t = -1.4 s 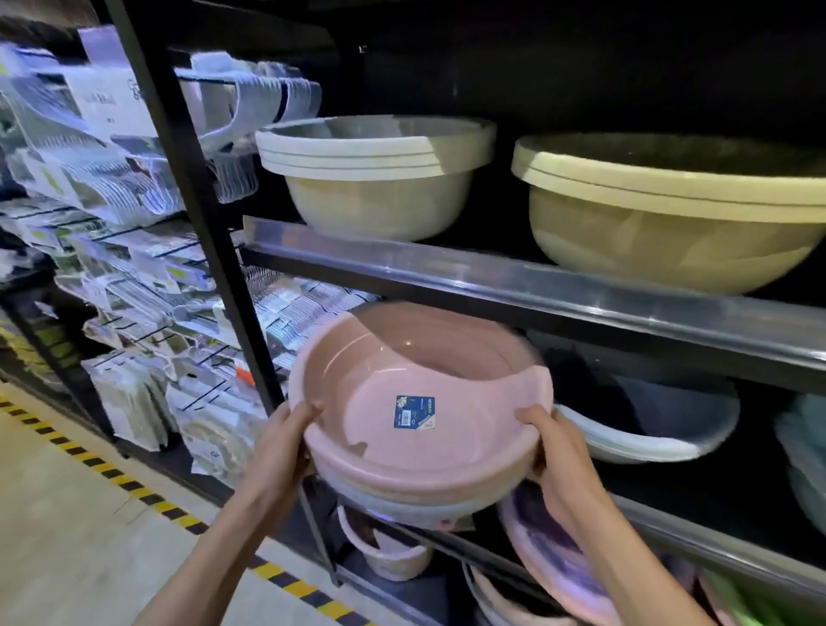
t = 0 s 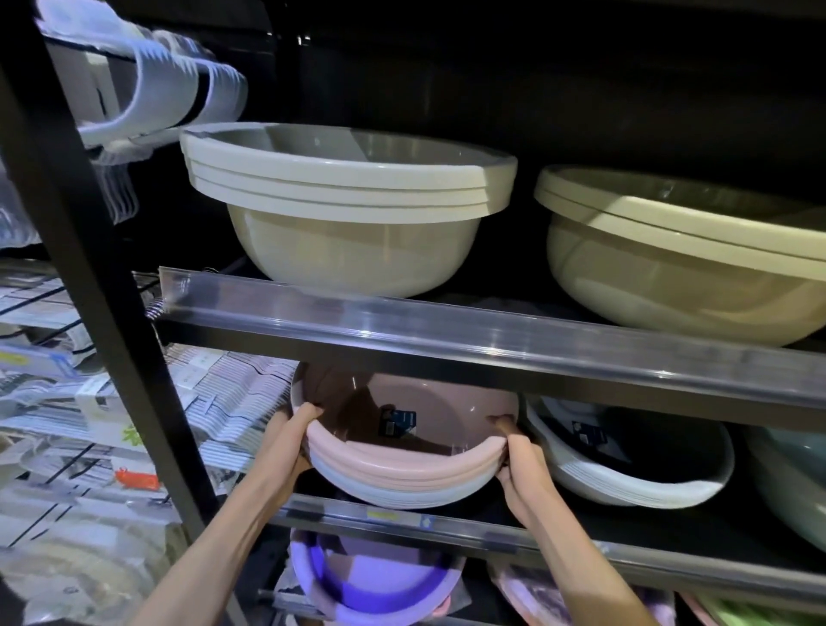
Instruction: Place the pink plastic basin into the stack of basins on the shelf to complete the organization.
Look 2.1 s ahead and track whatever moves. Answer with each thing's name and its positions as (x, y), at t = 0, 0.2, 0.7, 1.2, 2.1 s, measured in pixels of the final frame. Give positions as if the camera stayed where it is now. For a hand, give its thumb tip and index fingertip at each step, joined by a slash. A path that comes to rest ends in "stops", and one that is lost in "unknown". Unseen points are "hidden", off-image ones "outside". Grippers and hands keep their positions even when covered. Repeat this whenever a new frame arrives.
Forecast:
left hand: (318, 412)/(319, 417) (321, 416)/(321, 421) (321, 414)/(323, 419) (336, 441)/(315, 417) (341, 421)/(321, 408)
right hand: (494, 434)/(479, 442) (496, 441)/(484, 451) (491, 435)/(477, 439) (470, 455)/(488, 451) (466, 434)/(475, 444)

